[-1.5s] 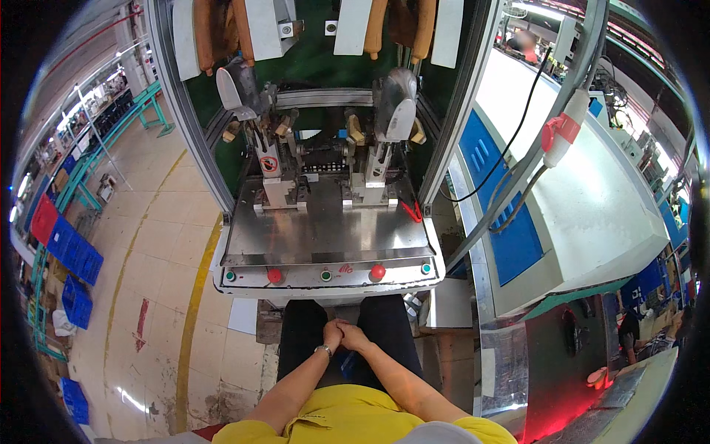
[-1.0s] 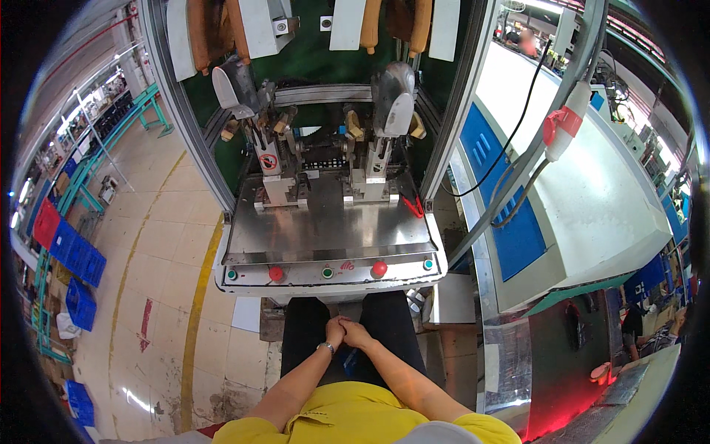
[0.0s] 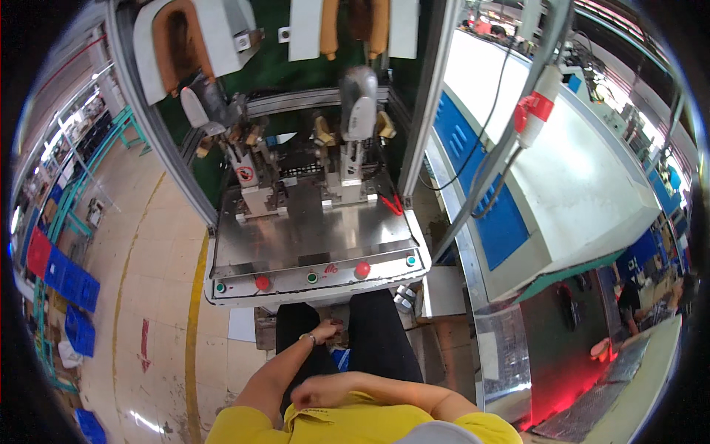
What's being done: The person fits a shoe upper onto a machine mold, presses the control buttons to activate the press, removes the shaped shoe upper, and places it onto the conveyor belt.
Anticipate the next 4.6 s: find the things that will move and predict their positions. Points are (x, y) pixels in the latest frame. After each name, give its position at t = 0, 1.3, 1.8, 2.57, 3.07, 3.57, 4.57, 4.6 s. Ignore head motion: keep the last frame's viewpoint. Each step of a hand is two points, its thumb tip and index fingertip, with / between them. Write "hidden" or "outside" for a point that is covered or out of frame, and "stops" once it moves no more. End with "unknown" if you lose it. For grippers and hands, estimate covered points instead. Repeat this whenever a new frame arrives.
left hand: (344, 327)/(345, 324) (323, 338)/(325, 332) (323, 326)/(323, 322) (331, 325)/(330, 324) stops
right hand: (308, 404)/(301, 399) (306, 407)/(297, 407) (292, 388)/(289, 381) (326, 332)/(326, 335) (329, 332)/(329, 334) stops

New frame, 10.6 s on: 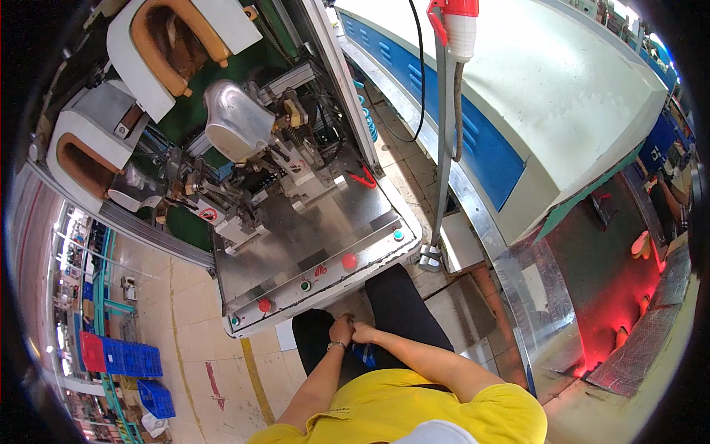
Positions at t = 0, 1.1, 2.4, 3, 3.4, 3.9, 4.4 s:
left hand: (349, 322)/(351, 318) (348, 324)/(351, 315) (351, 321)/(350, 315) (351, 321)/(350, 315) (350, 321)/(349, 315) (357, 319)/(354, 311) (359, 313)/(357, 302)
right hand: (351, 335)/(348, 332) (349, 334)/(346, 331) (350, 334)/(350, 331) (350, 335)/(347, 330) (351, 336)/(350, 331) (358, 333)/(357, 333) (369, 323)/(363, 321)

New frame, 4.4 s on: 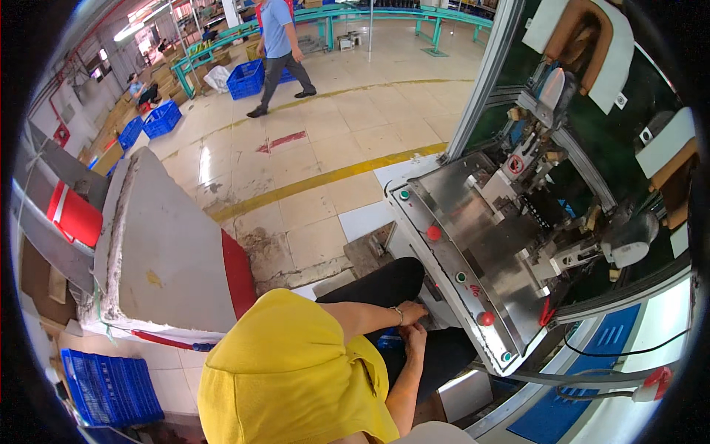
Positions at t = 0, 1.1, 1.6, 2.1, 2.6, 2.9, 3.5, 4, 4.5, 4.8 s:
left hand: (419, 318)/(428, 314) (409, 324)/(418, 323) (406, 315)/(409, 316) (406, 311)/(409, 313) (407, 308)/(411, 310) (407, 308)/(411, 311) (406, 312)/(412, 314) (408, 308)/(414, 310) (406, 310)/(407, 314) (404, 314)/(408, 317)
right hand: (408, 327)/(407, 321) (397, 328)/(400, 322) (397, 316)/(396, 314) (396, 317)/(399, 312) (397, 314)/(397, 310) (395, 314)/(396, 309) (393, 314)/(395, 310) stops

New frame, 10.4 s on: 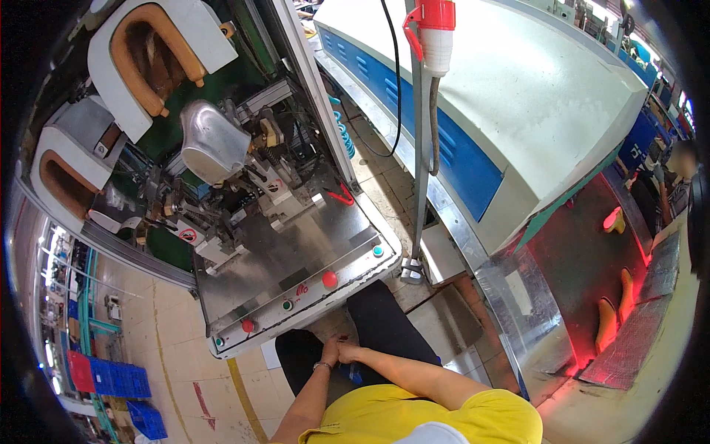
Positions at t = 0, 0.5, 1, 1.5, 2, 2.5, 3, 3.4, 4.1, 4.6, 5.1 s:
right hand: (339, 356)/(332, 356) (338, 352)/(333, 351) (336, 353)/(330, 352) (335, 355)/(326, 355) (339, 347)/(337, 342) (335, 346)/(335, 342) (340, 353)/(335, 349) (336, 346)/(334, 345) (343, 357)/(336, 356) (338, 355)/(331, 356) (338, 353)/(331, 350)

